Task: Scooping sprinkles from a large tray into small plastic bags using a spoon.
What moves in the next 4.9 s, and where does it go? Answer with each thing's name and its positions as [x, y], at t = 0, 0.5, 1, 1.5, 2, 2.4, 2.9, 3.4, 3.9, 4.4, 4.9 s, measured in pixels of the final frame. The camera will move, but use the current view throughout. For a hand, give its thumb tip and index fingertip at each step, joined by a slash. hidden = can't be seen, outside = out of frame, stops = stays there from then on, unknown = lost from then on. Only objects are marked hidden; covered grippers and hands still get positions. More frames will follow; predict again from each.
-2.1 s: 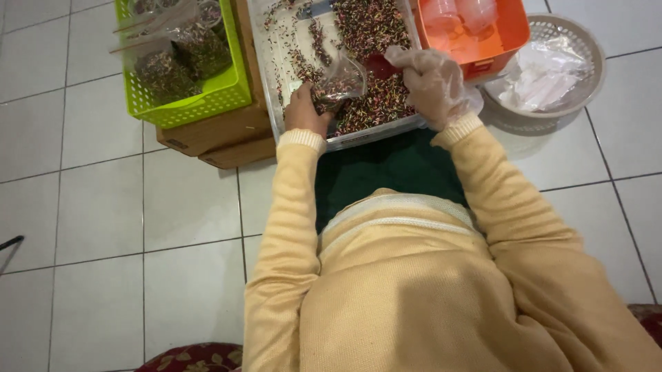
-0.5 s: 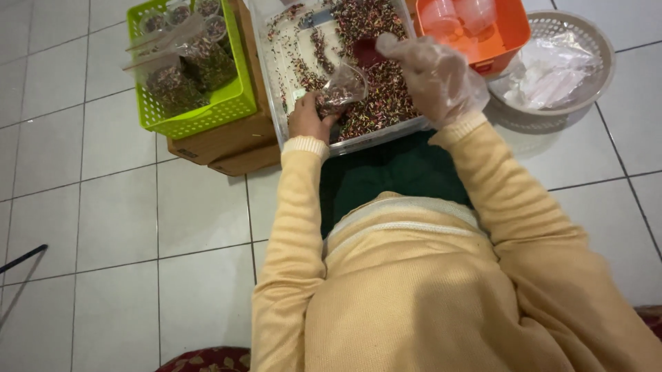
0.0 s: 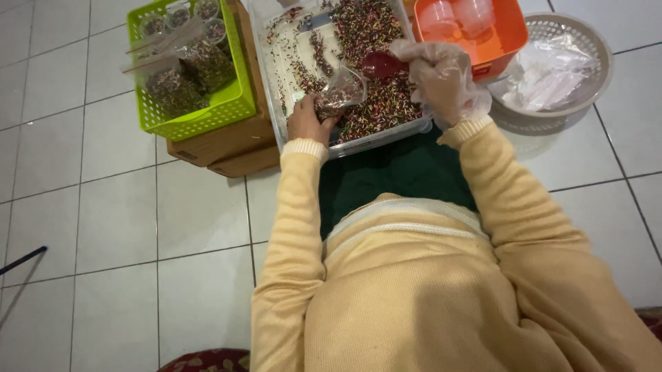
dark red plastic spoon: [387, 65] [373, 68] [371, 56] [379, 67] [375, 63] [372, 64] [372, 23] [367, 35] [369, 36] [362, 49] [361, 34]
left hand: [333, 118]/[316, 97] [333, 118]/[316, 97] [334, 118]/[316, 97] [334, 125]/[314, 100] [337, 125]/[317, 100] [335, 122]/[316, 101] [341, 126]/[319, 100] stops
right hand: [412, 57]/[398, 56] [392, 65]/[384, 60] [403, 52]/[390, 53] [386, 71]/[393, 64] [391, 70]/[382, 61] [386, 74]/[379, 65] [399, 35]/[387, 35] [390, 47]/[377, 42] [387, 43]/[374, 35] [388, 60]/[375, 57] [383, 40]/[372, 43]

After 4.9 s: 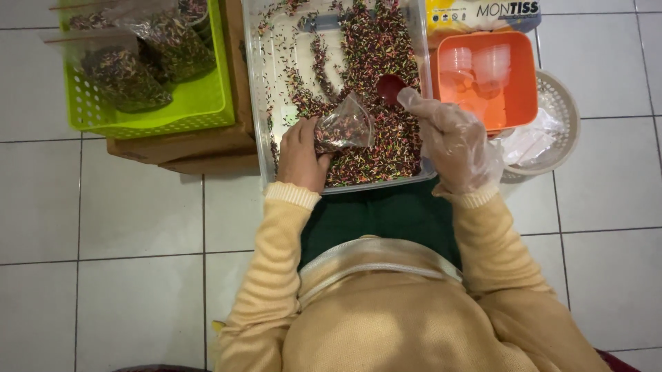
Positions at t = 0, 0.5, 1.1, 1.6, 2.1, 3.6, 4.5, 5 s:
dark red plastic spoon: [393, 91] [385, 96] [382, 102] [390, 108] [386, 125] [392, 129] [393, 135] [404, 117]
right hand: [417, 107]/[403, 105] [416, 118]/[401, 112] [414, 122]/[402, 112] [409, 139]/[397, 132] [407, 130]/[408, 134] [412, 138]/[399, 137] [418, 141]/[400, 142] [433, 136]/[418, 130]

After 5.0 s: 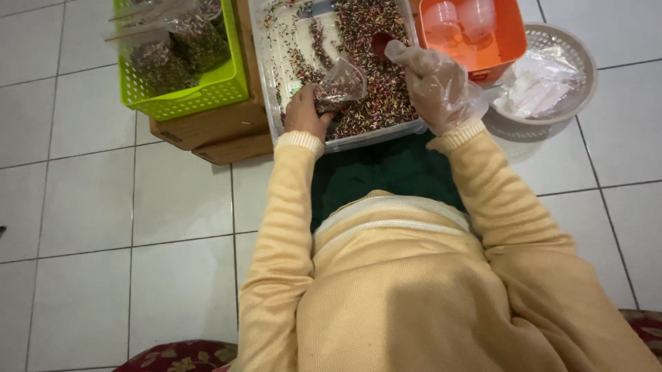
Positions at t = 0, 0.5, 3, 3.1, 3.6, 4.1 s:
dark red plastic spoon: [383, 46] [385, 63] [375, 63] [382, 65] [371, 47] [357, 48]
right hand: [412, 61]/[397, 57] [413, 67]/[395, 65] [397, 60]/[386, 64] [406, 61]/[389, 64] [393, 44]/[389, 47] [384, 42]/[381, 40]

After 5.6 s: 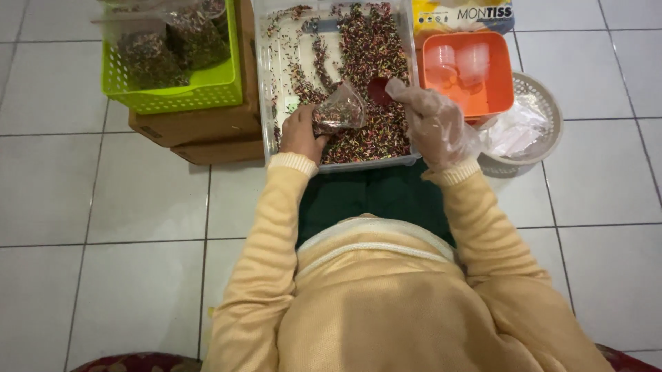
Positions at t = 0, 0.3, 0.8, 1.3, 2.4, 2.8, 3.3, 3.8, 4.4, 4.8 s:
dark red plastic spoon: [382, 92] [385, 97] [381, 98] [365, 91] [386, 107] [378, 113] [377, 119] [403, 84] [386, 48] [383, 60]
left hand: [325, 141]/[313, 107] [324, 139]/[311, 107] [325, 140]/[313, 106] [324, 138]/[311, 102] [402, 292]/[386, 294] outside outside [341, 148]/[334, 132] [330, 140]/[313, 86] [327, 140]/[319, 100]
right hand: [404, 99]/[390, 91] [408, 107]/[392, 90] [404, 99]/[392, 100] [405, 100]/[382, 94] [404, 124]/[393, 115] [401, 131]/[390, 123] [398, 132]/[387, 124] [424, 93]/[418, 89] [405, 54]/[392, 48] [399, 71]/[388, 60]

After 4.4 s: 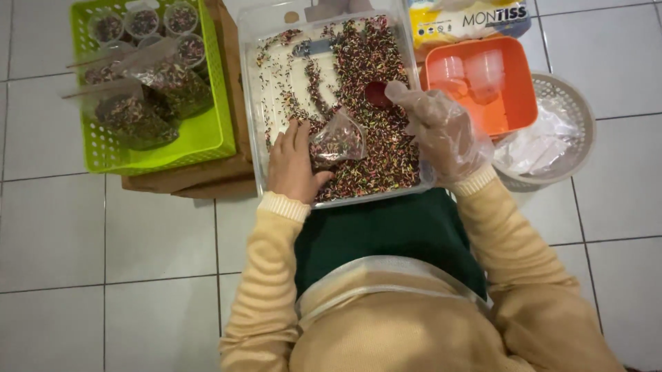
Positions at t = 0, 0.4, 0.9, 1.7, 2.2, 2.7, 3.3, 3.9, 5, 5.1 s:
dark red plastic spoon: [381, 95] [379, 103] [368, 103] [359, 100] [363, 112] [376, 112] [380, 123] [376, 125] [373, 119] [370, 124]
left hand: [331, 177]/[307, 123] [328, 175]/[315, 134] stops
right hand: [403, 100]/[387, 95] [399, 113]/[385, 103] [398, 114]/[381, 105] [385, 116]/[374, 111] [397, 123]/[383, 107] [403, 127]/[387, 111] [405, 125]/[392, 117] [400, 130]/[386, 123] [405, 132]/[390, 123] [406, 135]/[390, 128]

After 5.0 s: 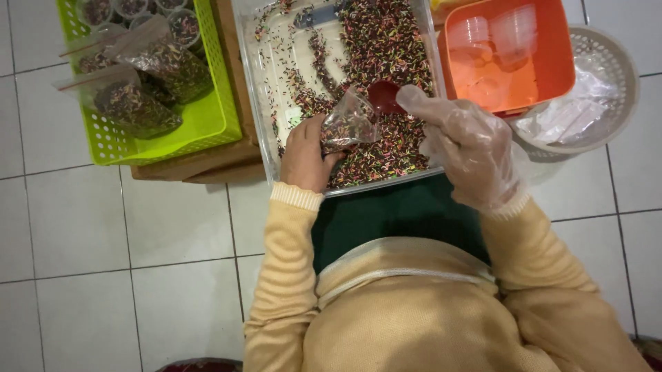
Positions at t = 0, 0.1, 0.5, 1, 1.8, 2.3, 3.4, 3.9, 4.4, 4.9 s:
dark red plastic spoon: [389, 98] [386, 103] [382, 97] [401, 91] [384, 86] [364, 107] [361, 167] stops
small clear zip bag of sprinkles: [348, 121] [348, 123] [348, 123] [329, 119] [337, 113] [313, 100] [370, 322] [363, 301] [366, 300] [371, 351]
left hand: [343, 159]/[324, 117] [343, 158]/[323, 117] [339, 154]/[325, 118] [343, 149]/[325, 114] [349, 148]/[320, 111] [344, 128]/[303, 101] [413, 326]/[362, 264] [406, 314]/[338, 251] [394, 313]/[341, 252] [369, 323]/[367, 300]
right hand: [426, 112]/[409, 102] [427, 115]/[408, 108] [421, 117]/[405, 119] [446, 112]/[425, 95] [439, 99]/[417, 93] [388, 119]/[375, 108] [416, 354]/[415, 342] [386, 341]/[381, 292] [407, 287]/[414, 284] [379, 327]/[388, 320]

